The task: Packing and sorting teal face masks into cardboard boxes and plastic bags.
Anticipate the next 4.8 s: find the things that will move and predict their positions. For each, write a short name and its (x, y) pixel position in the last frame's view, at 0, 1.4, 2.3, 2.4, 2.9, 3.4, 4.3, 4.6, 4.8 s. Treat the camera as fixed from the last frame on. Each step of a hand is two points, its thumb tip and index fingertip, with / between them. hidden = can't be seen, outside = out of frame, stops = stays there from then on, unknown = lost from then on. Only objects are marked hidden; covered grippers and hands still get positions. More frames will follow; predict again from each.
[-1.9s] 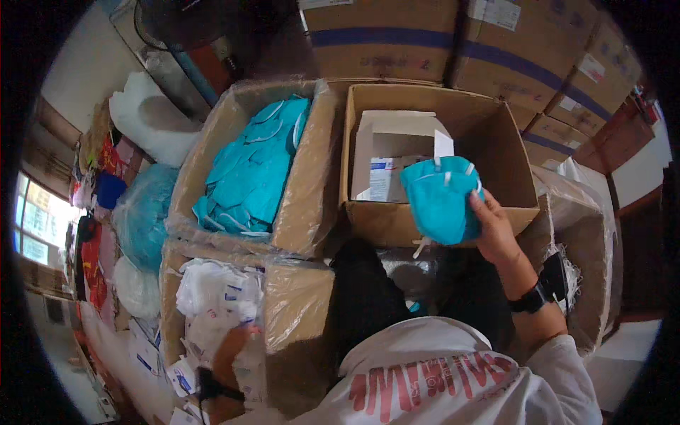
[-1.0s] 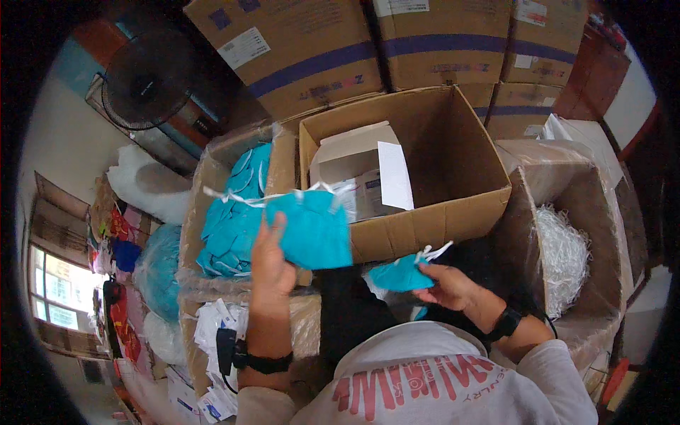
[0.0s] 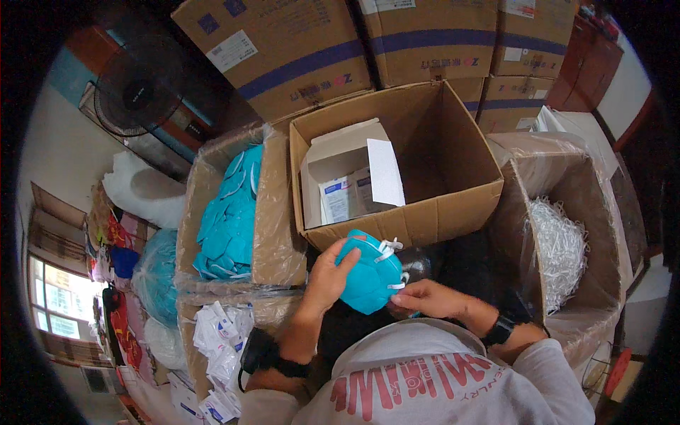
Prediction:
pair of teal face masks with white straps: (370, 274) (365, 280) (319, 348) (333, 357) (336, 352) (330, 329) (313, 265) (316, 260) (296, 254)
left hand: (358, 252)/(362, 241) (369, 238)/(365, 227) (362, 344)/(358, 334) (373, 340)/(370, 336) (372, 335)/(375, 342) (396, 368)/(395, 364) (267, 201)/(283, 220) (272, 186)/(280, 212) (250, 179)/(258, 202)
right hand: (396, 297)/(393, 301) (379, 263)/(379, 256) (387, 276)/(393, 281) (379, 290)/(384, 292) (374, 338)/(384, 336) (447, 348)/(457, 350) (422, 200)/(412, 217) (350, 226)/(341, 241) (360, 205)/(350, 232)

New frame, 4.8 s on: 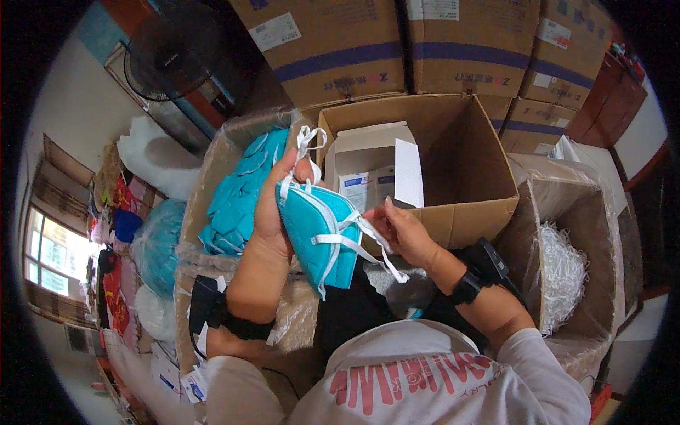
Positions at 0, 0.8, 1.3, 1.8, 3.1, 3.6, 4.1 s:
pair of teal face masks with white straps: (321, 234) (254, 207) (317, 287) (343, 304) (337, 305) (336, 292) (342, 293)
left hand: (291, 150)/(297, 174) (217, 151)/(225, 160) (348, 265)/(345, 242) (326, 253)/(335, 267) (359, 279)/(361, 270) (357, 255)/(347, 257) (347, 237)/(346, 254)
right hand: (386, 198)/(372, 222) (360, 264)/(357, 284) (362, 252)/(358, 257) (360, 279)/(360, 276) (455, 277)/(451, 284) (411, 263)/(406, 269) (363, 279)/(370, 281)

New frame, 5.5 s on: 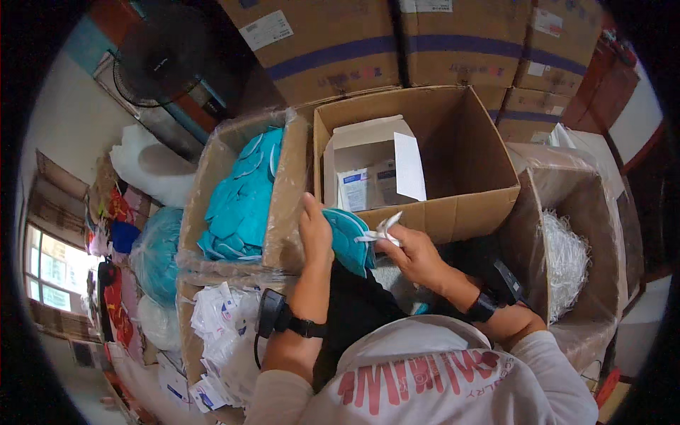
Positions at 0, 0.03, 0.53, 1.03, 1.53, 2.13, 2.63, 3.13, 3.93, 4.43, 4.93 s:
pair of teal face masks with white straps: (348, 240) (351, 241) (370, 211) (297, 218) hidden hidden hidden hidden hidden hidden hidden
white printed plastic mask packets: (354, 189) (354, 189) (354, 189) (354, 189) (354, 189) (359, 190) (358, 168) (366, 187) (384, 170) (399, 220) (383, 218)
left hand: (307, 194)/(328, 205) (309, 196)/(330, 208) (355, 164)/(370, 184) (252, 204)/(271, 204) (281, 164)/(285, 159) (387, 181)/(380, 187) (342, 163)/(340, 167) (391, 188)/(386, 186) (362, 171)/(345, 142) (374, 201)/(375, 191) (333, 195)/(347, 191)
right hand: (376, 245)/(375, 238) (379, 244)/(380, 235) (344, 246)/(356, 256) (599, 184)/(594, 184) (557, 237)/(559, 234) (536, 241)/(535, 238) (510, 228)/(508, 224) (523, 265)/(523, 262) (468, 186)/(471, 161) (436, 206)/(430, 193) (436, 237)/(417, 242)

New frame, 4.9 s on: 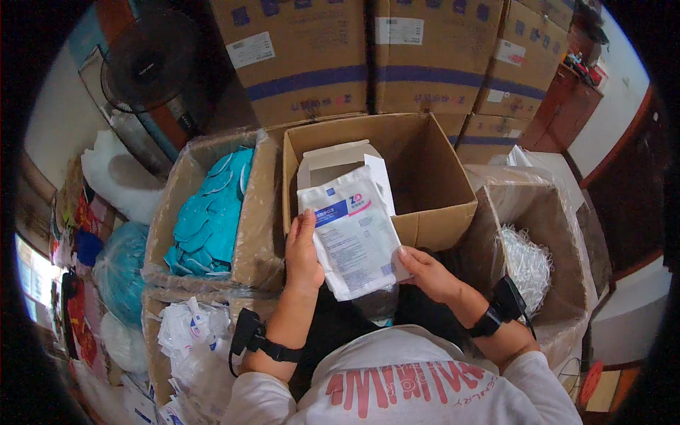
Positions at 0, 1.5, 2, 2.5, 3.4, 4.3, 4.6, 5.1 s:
white printed plastic mask packets: (353, 234) (364, 312) (355, 319) (342, 294) (346, 270) (334, 271) (325, 278) (307, 287)
pair of teal face masks with white straps: hidden hidden hidden (348, 295) (349, 267) (397, 290) (379, 307) (378, 309)
left hand: (307, 211)/(320, 208) (372, 278)/(368, 277) (369, 289)/(364, 288) (350, 260)/(350, 263) (326, 238)/(324, 236) (305, 248)/(306, 249) (311, 247)/(310, 246) (298, 253)/(295, 249)
right hand: (403, 249)/(385, 256) (393, 291)/(401, 288) (379, 297)/(393, 291) (377, 302)/(379, 293) (357, 270)/(356, 271) (361, 257)/(359, 254) (342, 268)/(337, 268) (331, 279)/(342, 284)

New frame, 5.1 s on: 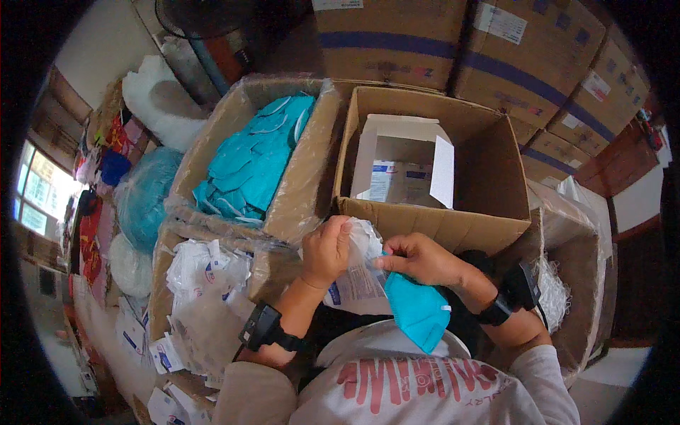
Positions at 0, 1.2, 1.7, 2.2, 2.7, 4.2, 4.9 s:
white printed plastic mask packets: (356, 271) (222, 283) (224, 276) stops
pair of teal face masks with white straps: (418, 309) (443, 199) (428, 220) (426, 240) (434, 236) (403, 280) (329, 243)
left hand: (349, 225)/(347, 220) (248, 316)/(248, 313) (205, 278)/(207, 274) (314, 232)/(323, 214) (407, 241)/(416, 225) (445, 240)/(435, 237) (343, 186)/(332, 198)
right hand: (379, 264)/(388, 271) (472, 187)/(464, 193) (457, 203)/(449, 214) (450, 220)/(442, 231) (471, 201)/(466, 199) (418, 271)/(415, 266) (449, 271)/(442, 287)

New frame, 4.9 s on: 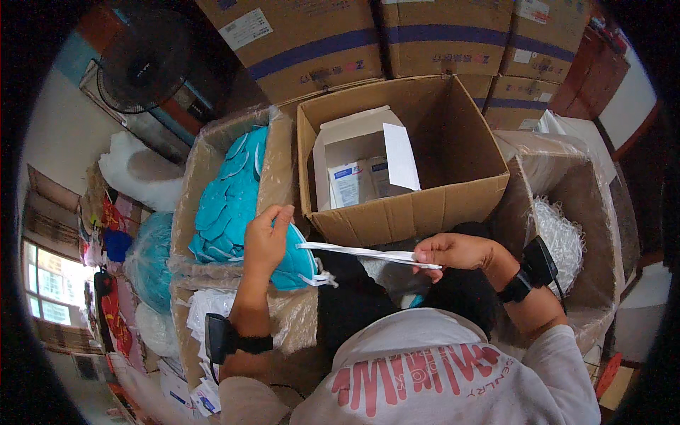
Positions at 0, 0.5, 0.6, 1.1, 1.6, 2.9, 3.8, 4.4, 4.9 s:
pair of teal face masks with white straps: (292, 262) (289, 269) (287, 269) (306, 338) (343, 332) (317, 248) (256, 200) (355, 327) (347, 346)
left hand: (290, 208)/(288, 221) (287, 219)/(285, 228) (284, 218)/(283, 227) (346, 324)/(351, 310) (371, 305)/(374, 298) (278, 164)/(299, 193) (210, 140)/(229, 148) (371, 286)/(377, 288) (388, 328)/(385, 328)
right hand: (419, 256)/(419, 272) (397, 253)/(394, 261) (394, 257)/(387, 263) (392, 253)/(393, 258) (382, 312)/(382, 303) (419, 190)/(408, 206) (371, 270)/(371, 289) (388, 274)/(388, 265) (416, 330)/(412, 327)

